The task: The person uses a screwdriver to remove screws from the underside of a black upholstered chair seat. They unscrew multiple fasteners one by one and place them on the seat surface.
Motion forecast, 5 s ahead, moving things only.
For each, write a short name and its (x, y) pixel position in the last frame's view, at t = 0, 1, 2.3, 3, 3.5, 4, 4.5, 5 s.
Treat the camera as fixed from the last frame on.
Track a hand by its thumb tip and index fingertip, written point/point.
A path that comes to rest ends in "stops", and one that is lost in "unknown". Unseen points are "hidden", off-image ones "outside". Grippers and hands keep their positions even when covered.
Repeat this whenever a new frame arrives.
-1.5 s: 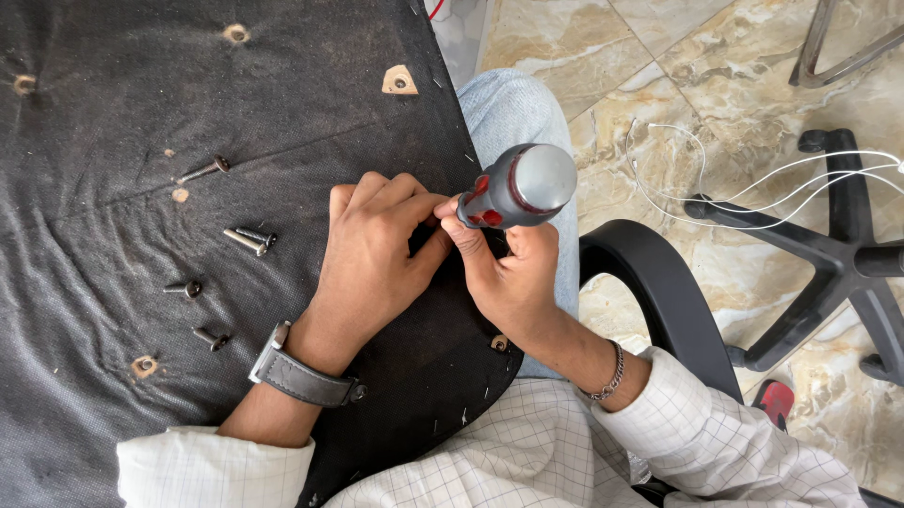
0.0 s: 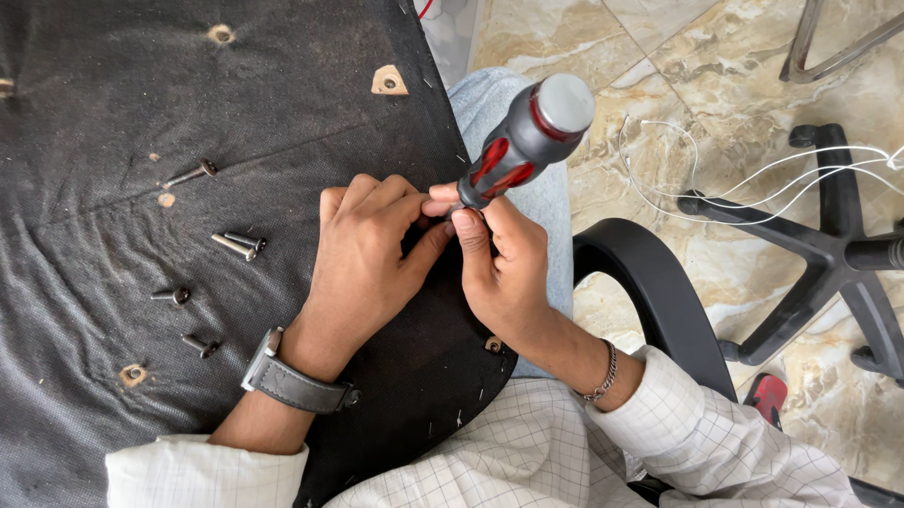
black and red screwdriver: (520, 147) (494, 186) (488, 164) (472, 180) (469, 169) (440, 229) (518, 176) (458, 199)
left hand: (448, 229)/(434, 215) (438, 233)/(435, 211) (437, 230)/(428, 216) (438, 227)/(428, 216) (437, 226)/(425, 216) (426, 239)/(429, 211) (446, 225)/(431, 217) (436, 232)/(431, 214)
right hand: (458, 209)/(441, 193) (434, 221)/(438, 210) (436, 216)/(436, 201) (443, 217)/(434, 204) (437, 214)/(434, 195) (434, 222)/(441, 206) (458, 209)/(438, 178) (437, 218)/(442, 206)

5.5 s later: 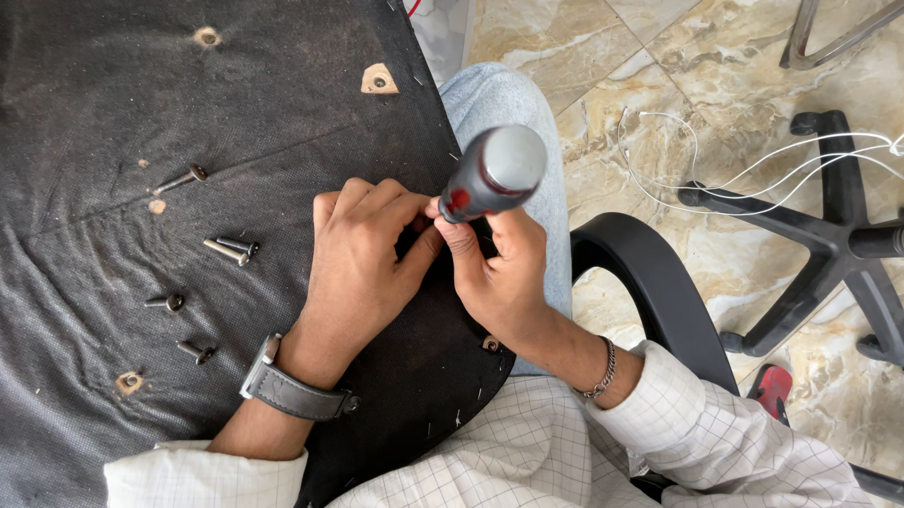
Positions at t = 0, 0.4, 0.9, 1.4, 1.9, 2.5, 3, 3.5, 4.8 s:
black and red screwdriver: (489, 175) (508, 167) (476, 175) (487, 166) (490, 167) (468, 177) (495, 151) (484, 149) (480, 173)

